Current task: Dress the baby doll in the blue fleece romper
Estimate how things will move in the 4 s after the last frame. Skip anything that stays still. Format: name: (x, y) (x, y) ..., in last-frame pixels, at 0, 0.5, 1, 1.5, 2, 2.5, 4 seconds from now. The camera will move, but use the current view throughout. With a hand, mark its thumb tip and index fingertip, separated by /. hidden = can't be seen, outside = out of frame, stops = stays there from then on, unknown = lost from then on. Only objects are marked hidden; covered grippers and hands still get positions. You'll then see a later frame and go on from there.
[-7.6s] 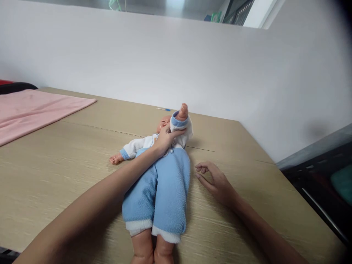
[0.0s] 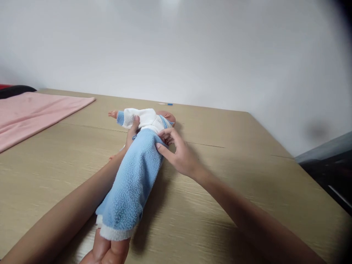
baby doll in blue fleece romper: (143, 155) (147, 156) (152, 158) (157, 161) (164, 167) (169, 172) (169, 170)
right hand: (157, 143)/(159, 137) (163, 135)/(167, 127) (186, 156)/(190, 151) (191, 162)/(193, 160) (198, 158)/(196, 158) (224, 157)/(205, 160) (213, 161)/(205, 163)

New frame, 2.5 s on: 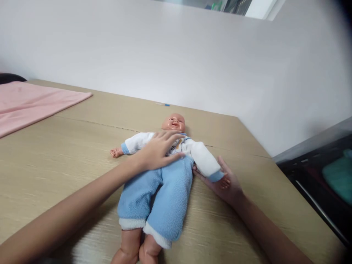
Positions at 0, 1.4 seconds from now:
left hand: (183, 154)/(186, 138) (144, 144)/(144, 141)
right hand: (215, 154)/(198, 156) (205, 158)/(198, 159)

